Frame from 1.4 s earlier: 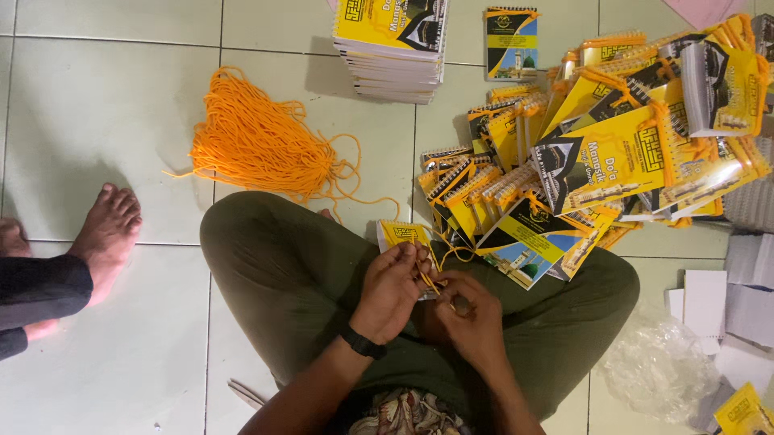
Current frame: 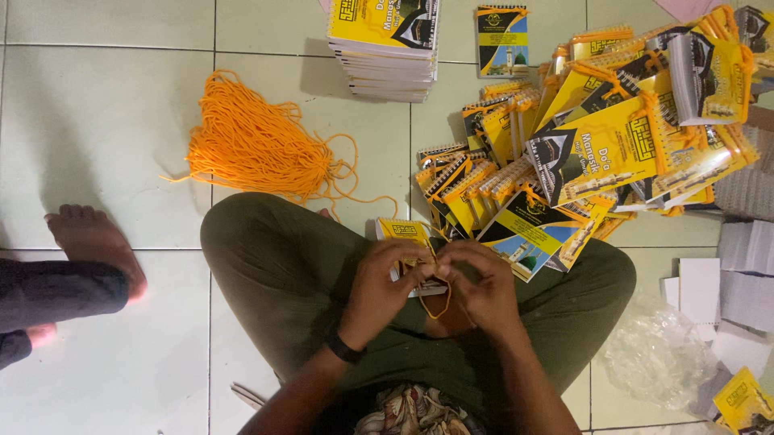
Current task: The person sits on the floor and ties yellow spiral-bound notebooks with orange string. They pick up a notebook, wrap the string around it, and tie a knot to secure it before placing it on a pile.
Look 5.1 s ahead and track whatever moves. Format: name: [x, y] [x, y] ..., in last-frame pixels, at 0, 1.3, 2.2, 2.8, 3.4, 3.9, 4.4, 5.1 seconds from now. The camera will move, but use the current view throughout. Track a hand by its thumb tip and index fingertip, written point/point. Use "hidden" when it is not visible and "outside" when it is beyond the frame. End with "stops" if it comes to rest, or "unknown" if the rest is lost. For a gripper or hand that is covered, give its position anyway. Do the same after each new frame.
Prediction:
yellow spiral-bound notebook: [409, 255] [409, 255] [409, 255] [409, 255] [409, 255] [411, 258] [387, 243] [466, 425]
length of orange string: [435, 278] [424, 267] [426, 256] [434, 261] [427, 266] [542, 286] [586, 268] [513, 300]
left hand: [427, 263]/[431, 258] [418, 269]/[423, 249] [414, 264]/[421, 250] [419, 260]/[412, 254] [410, 301]/[410, 299] [408, 253]/[379, 226] [367, 224]/[363, 235] [490, 390]/[477, 393]
right hand: [436, 267]/[437, 264] [426, 256]/[424, 260] [427, 257]/[417, 259] [422, 265]/[420, 267] [426, 291]/[426, 303] [556, 304]/[556, 294] outside [503, 172]/[497, 172]

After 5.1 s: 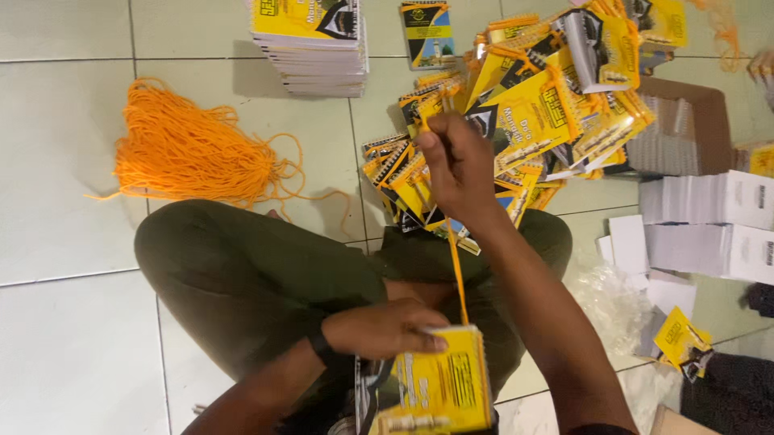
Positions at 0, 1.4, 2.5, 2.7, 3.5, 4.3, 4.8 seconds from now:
yellow spiral-bound notebook: [426, 384] [373, 287] [361, 289] [360, 288] [355, 294] [348, 301] [346, 301]
length of orange string: [456, 260] [361, 264] [354, 266] [352, 265] [347, 262] [341, 266] [336, 270]
left hand: [446, 349]/[436, 357] [364, 280]/[362, 271] [344, 285]/[346, 257] [342, 287]/[346, 260] [337, 276]/[339, 266] [337, 278]/[325, 266] [325, 281]/[321, 267]
right hand: [430, 140]/[427, 142] [362, 273]/[364, 266] [352, 277]/[354, 268] [353, 277]/[352, 270] [354, 275]/[351, 267] [346, 279]/[345, 283] [334, 296]/[331, 283]

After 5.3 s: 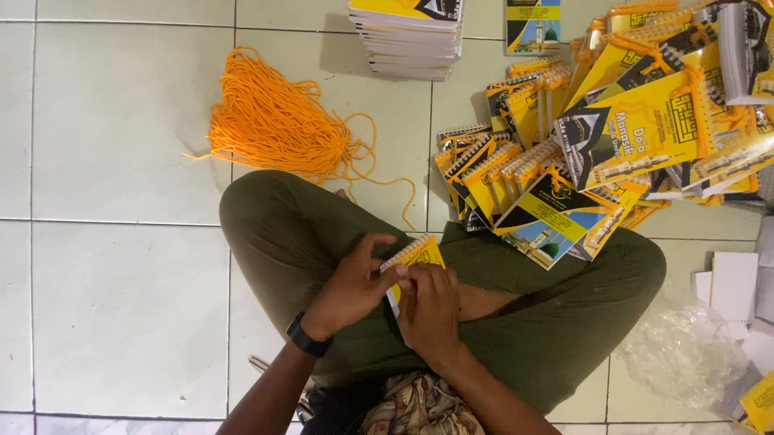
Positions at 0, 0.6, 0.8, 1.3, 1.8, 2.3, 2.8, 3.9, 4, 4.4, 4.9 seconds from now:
yellow spiral-bound notebook: [414, 284] [418, 284] [424, 276] [433, 293] [711, 101] stops
yellow spiral-bound notebook: [405, 8] [405, 8] [405, 8] [405, 8] [405, 8] [405, 8] [405, 8] [405, 8] [405, 8] [405, 8] outside
length of orange string: [409, 259] [399, 262] [401, 261] [425, 244] outside [771, 52] stops
length of orange string: [403, 180] [403, 180] [403, 180] [403, 180] [402, 179] [414, 193] [438, 230] [602, 274] [607, 271] [602, 267] [580, 271]
left hand: [401, 263]/[397, 243] [402, 274]/[397, 281] [407, 265]/[407, 267] [418, 257]/[426, 253] [412, 219]/[398, 207] [421, 213]/[406, 214] [463, 250]/[443, 247] [499, 254]/[502, 251] [503, 252]/[507, 250] [481, 206]/[471, 220] outside
right hand: [406, 279]/[407, 278] [390, 304]/[390, 305] [396, 303]/[399, 311] [453, 288]/[458, 266] [708, 119]/[728, 110] [469, 235]/[466, 224] [450, 248]/[456, 210] [503, 277]/[516, 260] [511, 261]/[511, 250] [533, 240]/[528, 239] [463, 234]/[465, 227]

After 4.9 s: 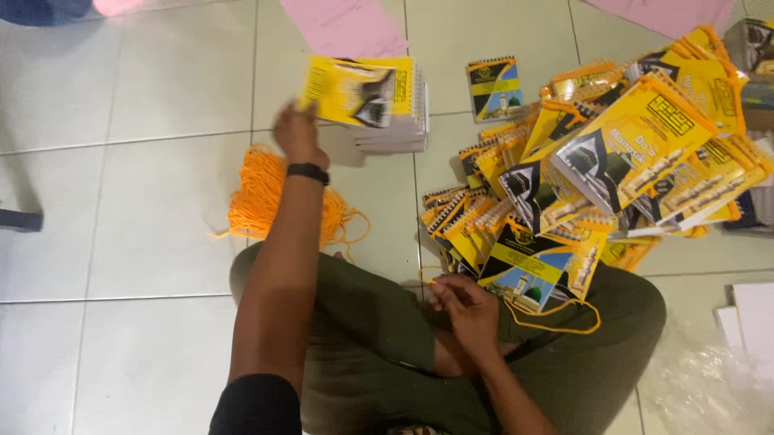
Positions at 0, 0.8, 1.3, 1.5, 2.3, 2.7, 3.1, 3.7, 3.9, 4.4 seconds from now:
yellow spiral-bound notebook: [347, 92] [384, 332] [385, 333] [383, 333] [373, 342] [375, 345] [374, 344] [367, 349] [353, 369] [386, 331]
length of orange string: [554, 314] [440, 316] [474, 319] [482, 319] [457, 330] [462, 331] [478, 322] [448, 320] [450, 323] [305, 265]
left hand: [319, 103]/[307, 99] [339, 291]/[359, 309] [341, 296]/[367, 305] [342, 301]/[370, 305] [355, 319]/[364, 301] [347, 320]/[357, 305] [344, 319]/[356, 303] [336, 322]/[345, 299] [320, 325]/[335, 309] [201, 247]/[211, 247]
right hand: [436, 285]/[437, 279] [437, 289]/[437, 286] [425, 306]/[423, 302] [425, 326]/[417, 286] [366, 366]/[373, 294] [424, 341]/[399, 295] [432, 339]/[432, 327] [398, 344]/[395, 308] [390, 348]/[390, 315] [438, 327]/[431, 287]

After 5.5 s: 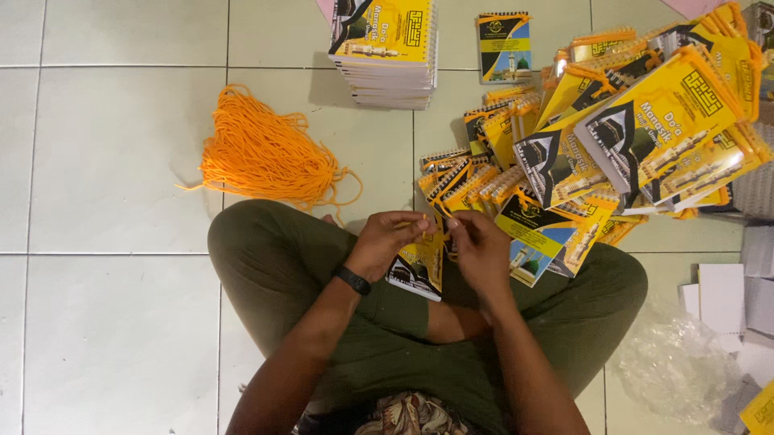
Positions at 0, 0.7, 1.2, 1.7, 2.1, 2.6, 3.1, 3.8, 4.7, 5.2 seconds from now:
length of orange string: [438, 231] [427, 225] [424, 227] [424, 233] [438, 235] [446, 234] [445, 246] [447, 242] [430, 242] [438, 240]
left hand: [426, 223]/[426, 215] [422, 223]/[429, 220] [418, 212]/[424, 208] [417, 211]/[424, 209] [436, 233]/[442, 236] [439, 233]/[440, 234] [439, 252]/[441, 251] [442, 241]/[451, 226] [424, 239]/[423, 239] [432, 245]/[437, 236]
right hand: [452, 219]/[449, 219] [431, 231]/[430, 231] [430, 247]/[434, 248] [436, 248]/[439, 254] [443, 238]/[442, 219] [459, 228]/[457, 226] [459, 240]/[450, 249] [451, 234]/[447, 233] [444, 239]/[434, 238] [446, 240]/[438, 236]

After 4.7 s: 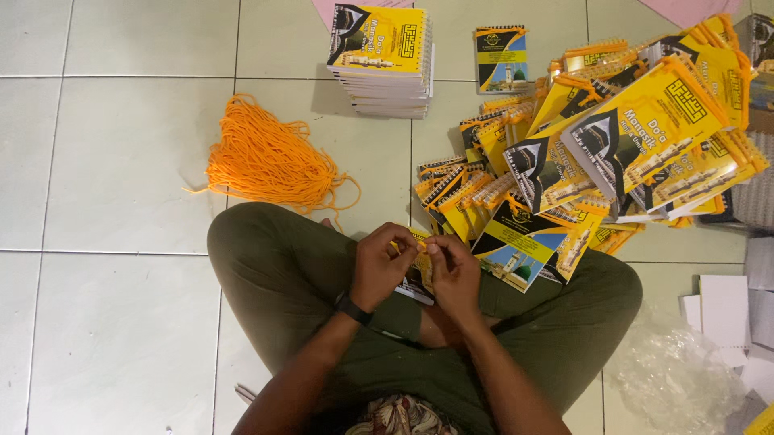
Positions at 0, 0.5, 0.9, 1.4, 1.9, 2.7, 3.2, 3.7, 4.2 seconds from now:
yellow spiral-bound notebook: [412, 267] [412, 267] [412, 267] [412, 267] [412, 267] [412, 267] [412, 267] [413, 261] [359, 223]
length of orange string: [421, 244] [429, 242] [431, 240] [425, 238] [430, 241] [432, 253] [440, 257] [457, 246] [537, 233]
left hand: [416, 241]/[414, 240] [422, 247]/[427, 237] [426, 246]/[426, 243] [418, 233]/[417, 227] [416, 245]/[420, 238] [430, 258]/[433, 246] [438, 270]/[429, 267] [409, 234]/[389, 226] [339, 188]/[332, 203]
right hand: [435, 241]/[426, 240] [438, 243]/[430, 238] [437, 242]/[431, 239] [430, 241]/[429, 238] [434, 241]/[432, 238] [435, 247]/[432, 260] [450, 250]/[447, 261] [479, 244]/[472, 253] outside/[766, 327]

